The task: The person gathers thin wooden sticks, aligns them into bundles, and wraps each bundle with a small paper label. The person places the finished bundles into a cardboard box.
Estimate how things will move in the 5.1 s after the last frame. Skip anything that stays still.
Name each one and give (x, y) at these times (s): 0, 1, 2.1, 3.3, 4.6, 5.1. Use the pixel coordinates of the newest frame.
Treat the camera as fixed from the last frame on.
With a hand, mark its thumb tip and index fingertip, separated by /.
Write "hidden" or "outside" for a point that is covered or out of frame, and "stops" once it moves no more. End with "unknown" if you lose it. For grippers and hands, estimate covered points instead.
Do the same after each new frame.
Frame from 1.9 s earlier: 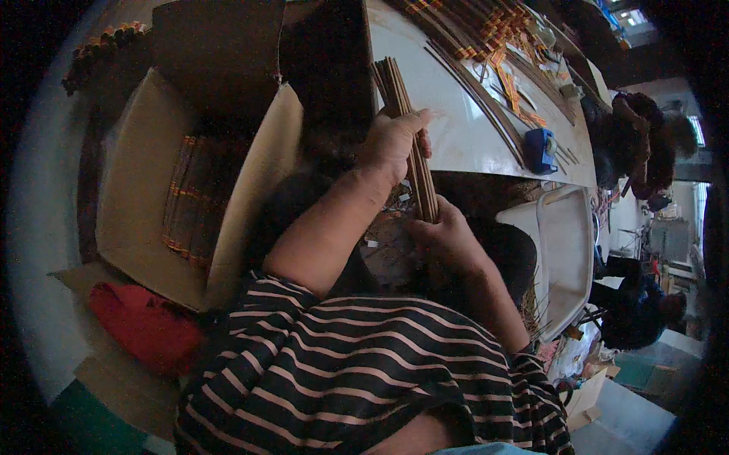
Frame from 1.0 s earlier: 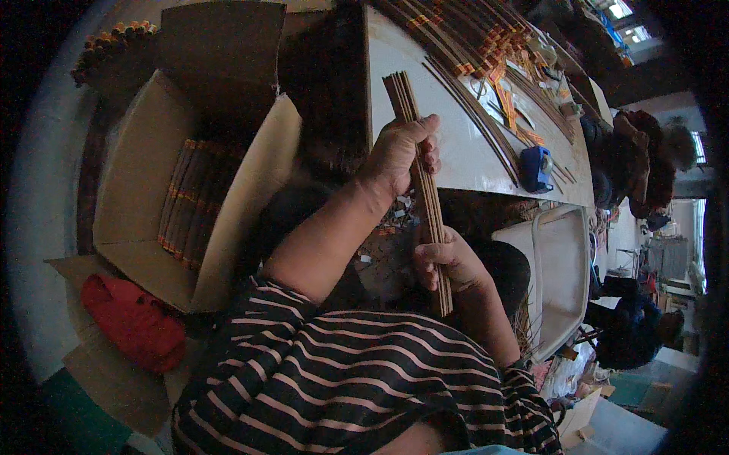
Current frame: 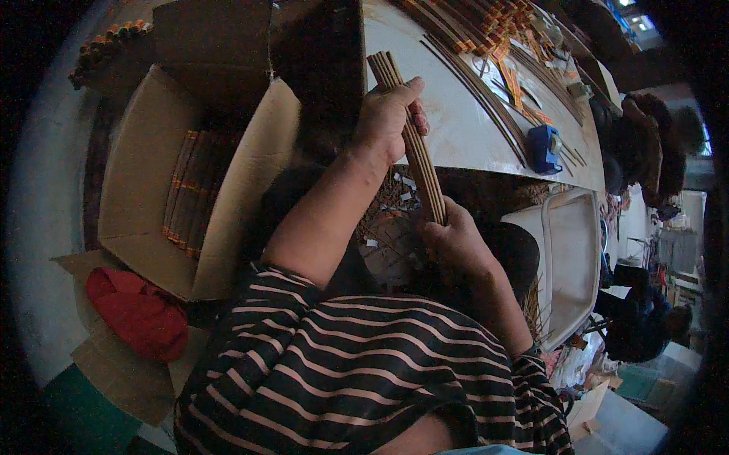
bundle of thin brown sticks: (413, 142) (425, 161) (421, 153) (405, 118) (401, 127) (367, 113)
left hand: (422, 82)/(413, 98) (438, 95)/(426, 108) (435, 100)/(424, 106) (424, 85)/(415, 102) (403, 83)/(403, 102) (346, 60)/(355, 82)
right hand: (418, 225)/(423, 216) (421, 224)/(423, 215) (412, 221)/(417, 210) (414, 206)/(419, 192) (417, 173)/(429, 171) (491, 215)/(492, 210)

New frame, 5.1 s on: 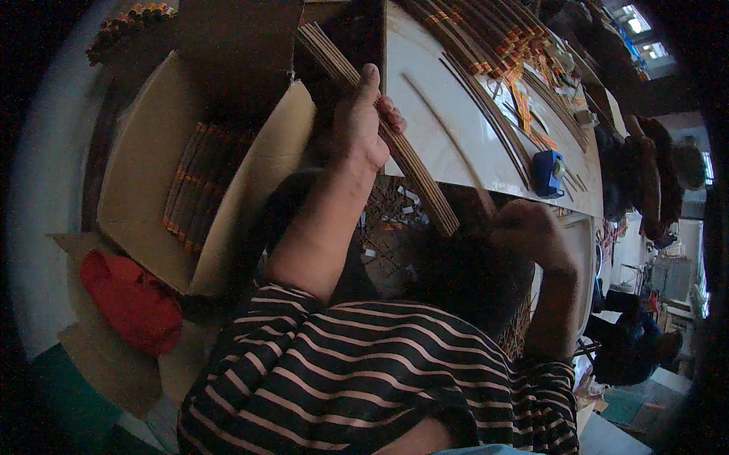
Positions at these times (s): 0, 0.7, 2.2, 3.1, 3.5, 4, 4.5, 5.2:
bundle of thin brown sticks: (385, 125) (406, 130) (407, 129) (411, 129) (399, 129) (395, 127) (399, 125) (405, 129)
single thin brown stick: (458, 148) (489, 111) hidden hidden hidden hidden hidden hidden
left hand: (370, 71)/(377, 93) (413, 90)/(402, 114) (409, 88)/(419, 116) (410, 91)/(430, 122) (394, 79)/(399, 104) (395, 82)/(397, 110) (405, 87)/(407, 108) (401, 82)/(407, 103)
right hand: (495, 233)/(496, 228) (479, 133)/(481, 125) (424, 177)/(439, 163) (426, 176)/(434, 174) (490, 142)/(495, 142) (470, 137)/(477, 132) (421, 175)/(432, 169) (430, 176)/(433, 174)

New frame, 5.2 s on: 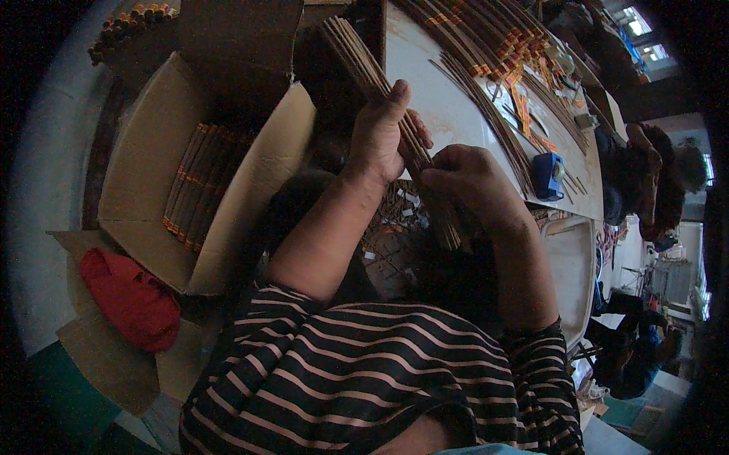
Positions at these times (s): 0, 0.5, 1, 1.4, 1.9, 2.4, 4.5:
bundle of thin brown sticks: (403, 131) (399, 137) (399, 138) (397, 135) (377, 123) (373, 121) (498, 86)
few thin brown sticks: hidden (420, 134) (489, 126) (493, 117) hidden hidden hidden
left hand: (399, 84)/(406, 105) (386, 79)/(402, 100) (391, 82)/(391, 101) (392, 82)/(388, 108) (376, 71)/(379, 95) (369, 67)/(373, 96) (546, 115)/(529, 106)
right hand: (427, 178)/(431, 177) (444, 177)/(446, 178) (490, 148)/(495, 148) (491, 125)/(502, 116) (407, 193)/(421, 192) (409, 196)/(425, 189) (438, 137)/(441, 130)

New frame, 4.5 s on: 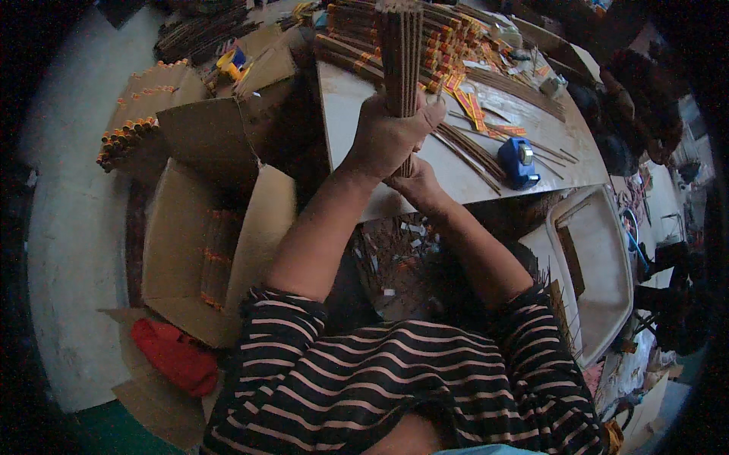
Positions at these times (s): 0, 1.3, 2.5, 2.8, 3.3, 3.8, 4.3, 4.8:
bundle of thin brown sticks: (401, 108) (384, 193) (413, 135) (422, 121) (420, 132) (402, 115) (414, 114) (423, 129)
left hand: (443, 114)/(421, 115) (312, 42)/(316, 83) (476, 134)/(455, 152) (463, 122)/(445, 138) (448, 133)/(434, 145) (440, 121)/(428, 131) (461, 140)/(442, 148) (473, 181)/(461, 172)
right hand: (378, 176)/(382, 167) (403, 320)/(411, 315) (399, 203)/(408, 185) (397, 170)/(403, 149) (397, 170)/(400, 144) (397, 181)/(403, 166) (408, 212)/(413, 202) (406, 239)/(415, 220)

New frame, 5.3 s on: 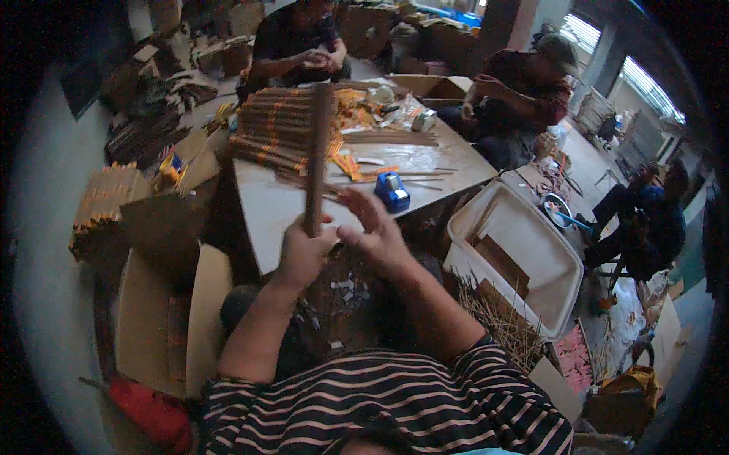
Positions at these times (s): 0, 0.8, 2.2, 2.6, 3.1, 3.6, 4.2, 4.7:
bundle of thin brown sticks: (314, 193) (390, 223) (317, 191) (286, 217) (278, 217) (278, 218) (273, 220) (270, 220)
red and yellow paper label: hidden hidden hidden (365, 168) (365, 168) (353, 170) (361, 174) (346, 182)
left hand: (335, 228)/(329, 219) (367, 254)/(359, 237) (330, 233)/(322, 223) (304, 233)/(300, 233) (299, 235)/(297, 236) (299, 234)/(297, 235) (297, 230)/(294, 234) (292, 225)/(291, 231)
right hand: (340, 231)/(351, 191) (386, 198)/(389, 214) (298, 146)/(309, 157) (354, 155)/(360, 155) (356, 169)/(362, 171) (347, 168)/(349, 166) (342, 160)/(351, 166) (330, 179)/(326, 174)

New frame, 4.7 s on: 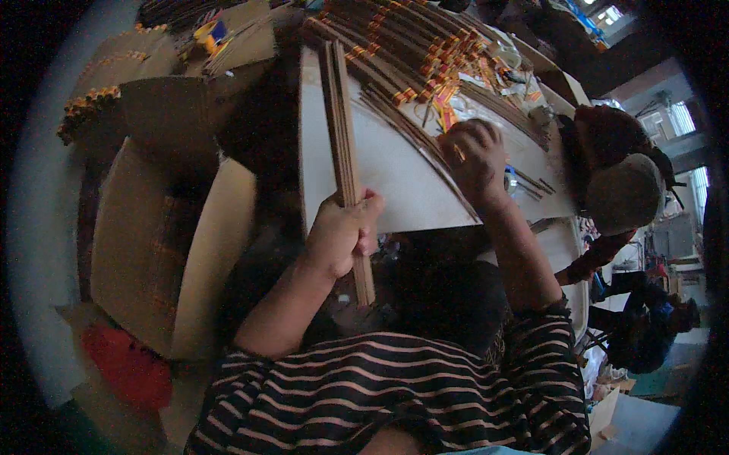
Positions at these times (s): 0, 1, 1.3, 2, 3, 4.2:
bundle of thin brown sticks: (347, 174) (395, 292) (397, 312) (402, 313) (404, 334) (400, 330)
red and yellow paper label: (458, 151) (421, 297) (389, 307) (383, 305) (392, 323) (387, 322)
left hand: (382, 199)/(375, 203) (400, 339)/(390, 332) (397, 350)/(397, 339) (391, 340)/(391, 320) (404, 361)/(399, 342) (382, 338)/(391, 349)
right hand: (448, 144)/(449, 137) (434, 328)/(433, 323) (405, 340)/(407, 335) (394, 337)/(404, 333) (401, 348)/(411, 346) (396, 351)/(417, 328)

